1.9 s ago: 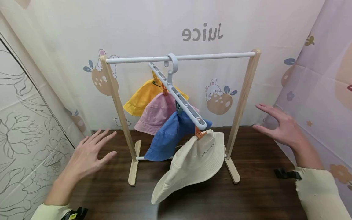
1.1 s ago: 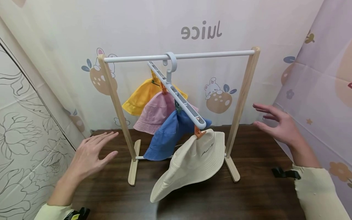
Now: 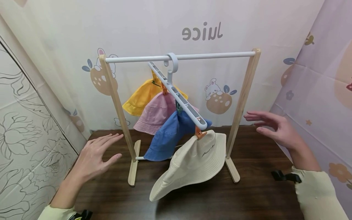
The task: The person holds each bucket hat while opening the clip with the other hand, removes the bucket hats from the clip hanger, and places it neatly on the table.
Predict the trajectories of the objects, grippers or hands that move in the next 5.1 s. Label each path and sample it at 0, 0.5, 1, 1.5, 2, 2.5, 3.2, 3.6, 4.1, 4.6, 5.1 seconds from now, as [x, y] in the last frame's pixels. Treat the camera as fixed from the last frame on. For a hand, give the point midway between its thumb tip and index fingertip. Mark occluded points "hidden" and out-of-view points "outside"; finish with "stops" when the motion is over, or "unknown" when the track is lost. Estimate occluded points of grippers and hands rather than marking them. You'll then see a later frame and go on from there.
left hand: [126, 146] [129, 145] [131, 146] [133, 146] [137, 147] [147, 149] [156, 153] [160, 155] [165, 154] [172, 156] [178, 157]
right hand: [259, 120] [258, 123] [254, 127] [251, 127] [244, 127] [238, 127] [230, 129] [225, 129] [221, 130] [217, 130] [213, 130]

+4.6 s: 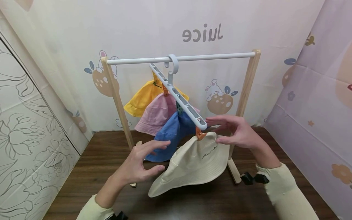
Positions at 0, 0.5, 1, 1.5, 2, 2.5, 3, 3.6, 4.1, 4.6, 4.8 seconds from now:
left hand: [172, 156] [179, 157] [185, 159] [188, 159] [190, 162] [190, 166] [189, 164] [188, 161] stops
right hand: [217, 130] [213, 131] [211, 131] [207, 133] [205, 134] [207, 133] [206, 133] [204, 133] stops

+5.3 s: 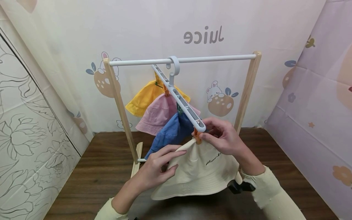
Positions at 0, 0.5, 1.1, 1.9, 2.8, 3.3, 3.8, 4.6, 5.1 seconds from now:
cream bucket hat: [198, 170] [197, 170] [197, 171] [194, 172] [191, 172] [189, 174] [188, 174] stops
left hand: [186, 161] [186, 161] [185, 162] [183, 163] [180, 165] [178, 166] stops

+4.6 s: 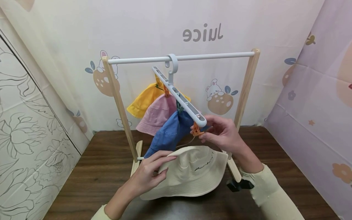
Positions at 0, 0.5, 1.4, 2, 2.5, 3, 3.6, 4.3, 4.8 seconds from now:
cream bucket hat: [185, 172] [184, 172] [182, 172] [181, 171] [180, 171] [177, 171] [172, 172] [169, 173] [164, 175]
left hand: [177, 165] [176, 165] [174, 165] [172, 165] [171, 164] [168, 164] [163, 165] [156, 166] [151, 167]
right hand: [203, 129] [205, 125] [211, 121] [212, 121] [212, 125] [208, 129] [206, 134] stops

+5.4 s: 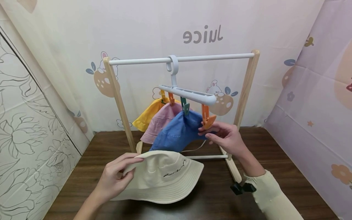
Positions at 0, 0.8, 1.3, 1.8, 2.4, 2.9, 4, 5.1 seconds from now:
cream bucket hat: [156, 177] [144, 178] [135, 179] [125, 178] [114, 177] [105, 178] stops
left hand: [143, 166] [130, 166] [120, 166] [110, 165] [96, 166] [87, 166] [90, 165] [97, 160]
right hand: [210, 132] [212, 130] [213, 129] [214, 129] [216, 128] stops

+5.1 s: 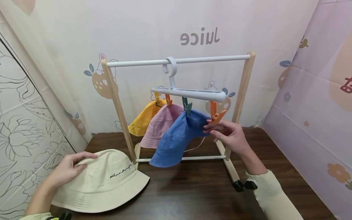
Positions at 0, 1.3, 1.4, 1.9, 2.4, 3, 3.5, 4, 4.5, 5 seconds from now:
left hand: [96, 162] [100, 166] [100, 166] [103, 166] [106, 168] [106, 164] [106, 161] [108, 159] [113, 155] [117, 154]
right hand: [216, 128] [220, 129] [221, 129] [221, 129] [221, 129] [223, 127] [225, 124] stops

